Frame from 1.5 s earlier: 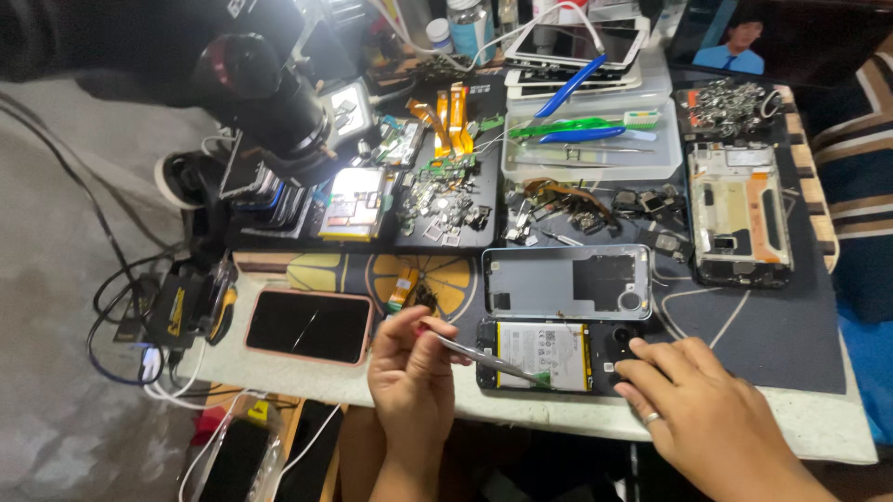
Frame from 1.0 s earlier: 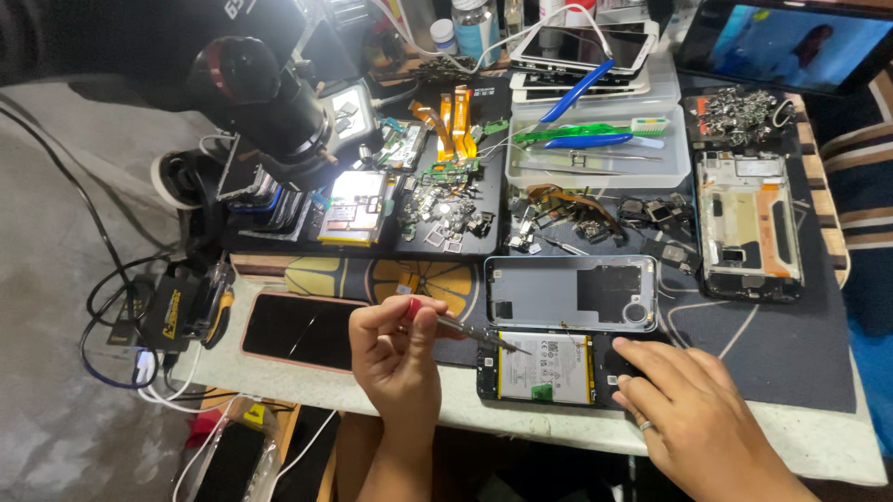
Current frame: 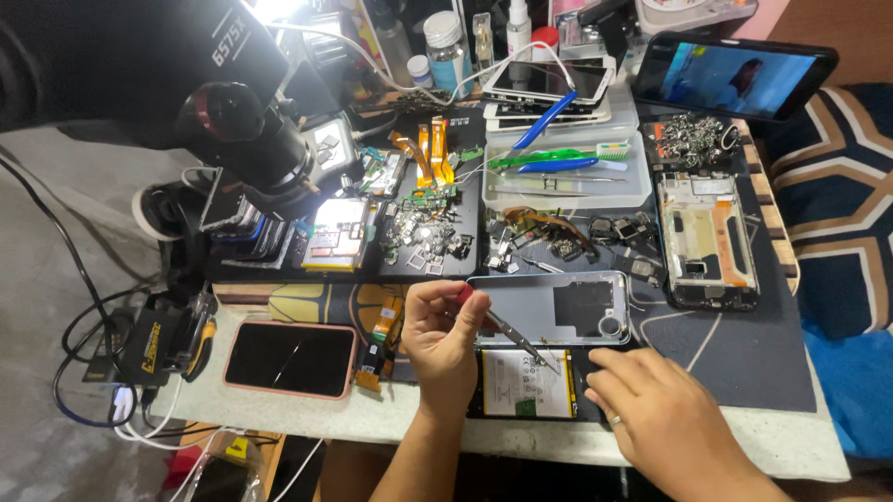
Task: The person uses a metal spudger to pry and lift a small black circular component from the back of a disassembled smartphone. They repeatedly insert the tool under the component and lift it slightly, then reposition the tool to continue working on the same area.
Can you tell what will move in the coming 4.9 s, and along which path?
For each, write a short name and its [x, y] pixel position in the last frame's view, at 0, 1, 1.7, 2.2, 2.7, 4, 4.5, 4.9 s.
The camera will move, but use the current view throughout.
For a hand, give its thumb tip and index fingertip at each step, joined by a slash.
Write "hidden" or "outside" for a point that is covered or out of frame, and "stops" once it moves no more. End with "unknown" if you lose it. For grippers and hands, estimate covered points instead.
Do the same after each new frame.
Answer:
metal precision screwdriver with red cap: [504, 326] [518, 329] [543, 335] [545, 333] [545, 334] [543, 332] [524, 331] [531, 343]
left hand: [480, 299]/[462, 288] [505, 307]/[479, 298] [545, 337]/[517, 300] [547, 338]/[513, 301] [546, 338]/[510, 302] [542, 333]/[504, 299] [528, 335]/[479, 312] [540, 354]/[490, 326]
right hand: [599, 404]/[593, 380] [584, 390]/[584, 357] [585, 379]/[587, 365] [591, 369]/[593, 361] [598, 363]/[595, 362] [600, 365]/[593, 359] [608, 358]/[599, 360] [609, 359]/[598, 359]

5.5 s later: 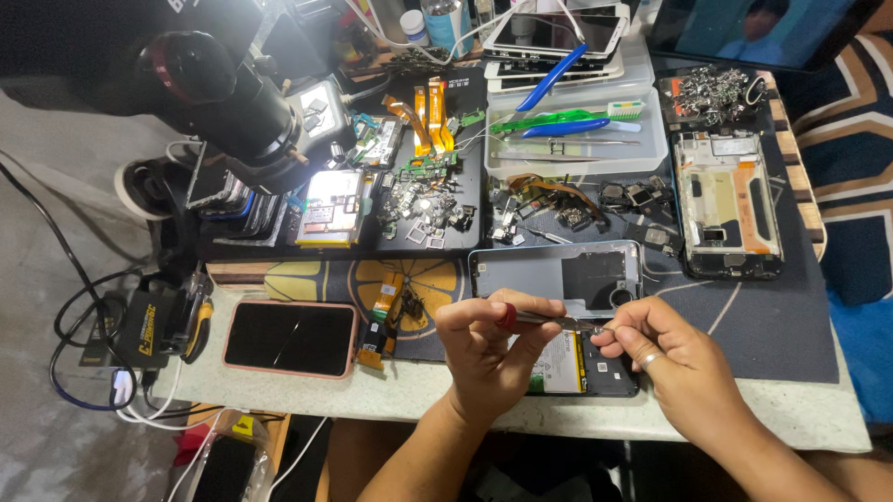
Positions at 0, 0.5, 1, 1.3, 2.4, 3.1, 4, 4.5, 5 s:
metal precision screwdriver with red cap: [543, 319] [546, 325] [545, 322] [524, 312] [562, 331] [573, 334] [594, 319] [574, 314] [597, 321]
left hand: [552, 329]/[499, 306] [557, 333]/[503, 315] [555, 332]/[502, 312] [535, 323]/[482, 301] [569, 334]/[539, 324] [581, 336]/[555, 323] [597, 330]/[594, 306] [585, 323]/[565, 300] [596, 328]/[596, 300]
right hand: [623, 330]/[608, 331] [624, 331]/[610, 332] [628, 327]/[611, 328] [630, 337]/[615, 341] [631, 417]/[610, 380] [633, 417]/[611, 377] [623, 412]/[611, 381] [617, 406]/[605, 361] [610, 404]/[599, 345]

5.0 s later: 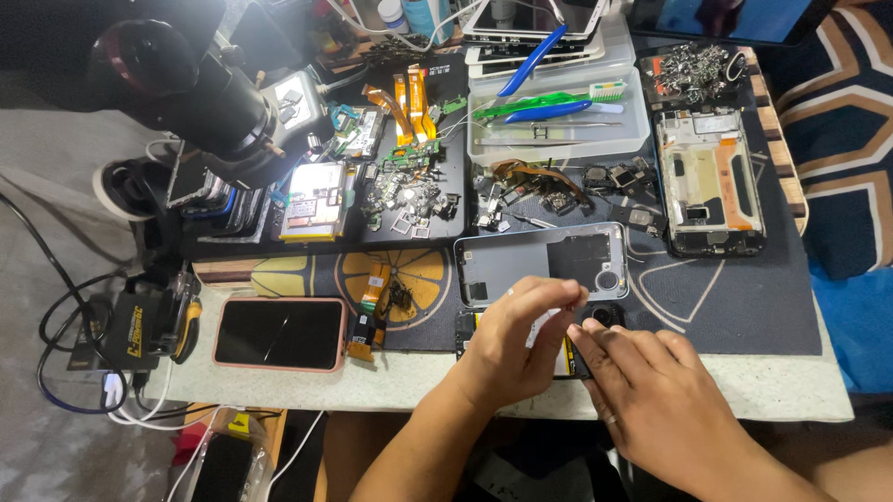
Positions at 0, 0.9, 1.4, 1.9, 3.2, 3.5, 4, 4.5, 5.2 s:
left hand: [574, 310]/[570, 282] [592, 313]/[594, 288] [595, 339]/[597, 310] [603, 313]/[599, 287] [594, 328]/[582, 299] [583, 313]/[574, 289] [584, 313]/[576, 290] [577, 313]/[579, 295] [576, 312]/[573, 294]
right hand: [593, 386]/[581, 327] [592, 388]/[585, 334] [593, 389]/[588, 344] [601, 395]/[589, 335] [619, 402]/[619, 357] [628, 392]/[624, 362] [624, 393]/[626, 353] [620, 397]/[629, 354] [608, 381]/[624, 355]

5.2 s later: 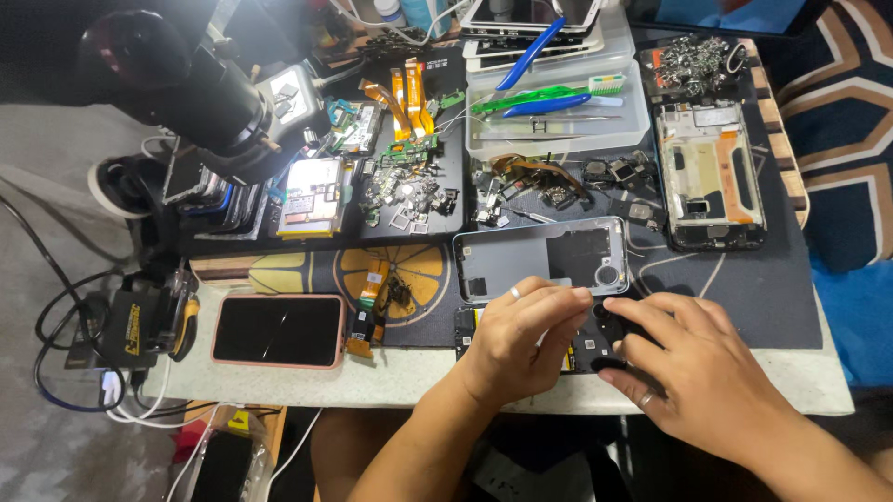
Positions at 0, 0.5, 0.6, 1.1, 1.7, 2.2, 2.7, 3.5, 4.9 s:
metal precision screwdriver with red cap: hidden hidden hidden [536, 282] [549, 280] [550, 280] [553, 280] [561, 285] [551, 296]
left hand: [582, 311]/[580, 292] [581, 312]/[586, 298] [583, 313]/[587, 297] [550, 290]/[496, 250] [555, 290]/[505, 241] [560, 291]/[509, 245] [567, 293]/[517, 252] [573, 299]/[525, 261] [565, 308]/[508, 279]
right hand: [612, 380]/[628, 353] [611, 370]/[623, 352] [619, 375]/[628, 355] [615, 347]/[617, 319] [611, 329]/[616, 304] [606, 322]/[611, 304] [606, 320]/[612, 301] [608, 320]/[615, 310] [605, 324]/[618, 308]

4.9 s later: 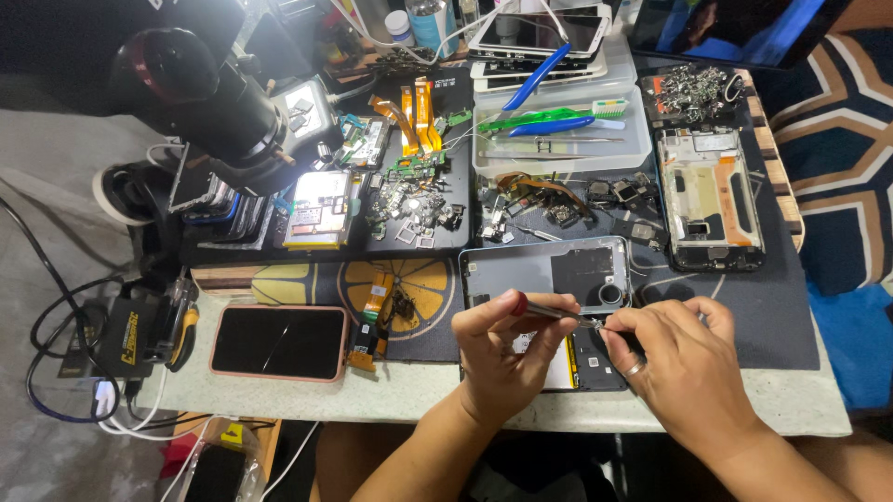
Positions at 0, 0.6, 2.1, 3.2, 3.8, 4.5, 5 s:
metal precision screwdriver with red cap: [553, 311] [543, 301] [550, 305] [621, 292] [632, 299] hidden hidden
left hand: [565, 323]/[512, 293] [554, 310]/[498, 276] [559, 318]/[508, 285] [617, 307]/[606, 270] [624, 316]/[623, 281] [632, 313]/[644, 284] [656, 312]/[656, 273]
right hand: [603, 339]/[616, 323] [600, 343]/[613, 315] [604, 339]/[613, 313] [618, 388]/[615, 345] [619, 391]/[614, 348] [618, 390]/[615, 356] [621, 392]/[623, 357]

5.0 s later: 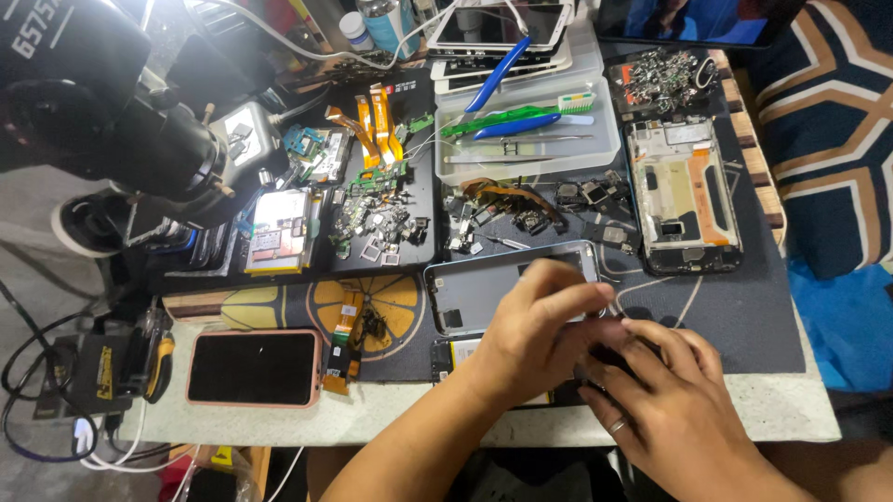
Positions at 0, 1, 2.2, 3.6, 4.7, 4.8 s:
left hand: [612, 322]/[601, 286] [602, 320]/[621, 297] [618, 345]/[633, 315] [555, 292]/[492, 246] [563, 298]/[504, 249] [561, 299]/[499, 250]
right hand: [592, 399]/[593, 362] [599, 401]/[593, 361] [599, 405]/[595, 361] [599, 352]/[607, 331] [599, 331]/[602, 317] [600, 332]/[606, 314]

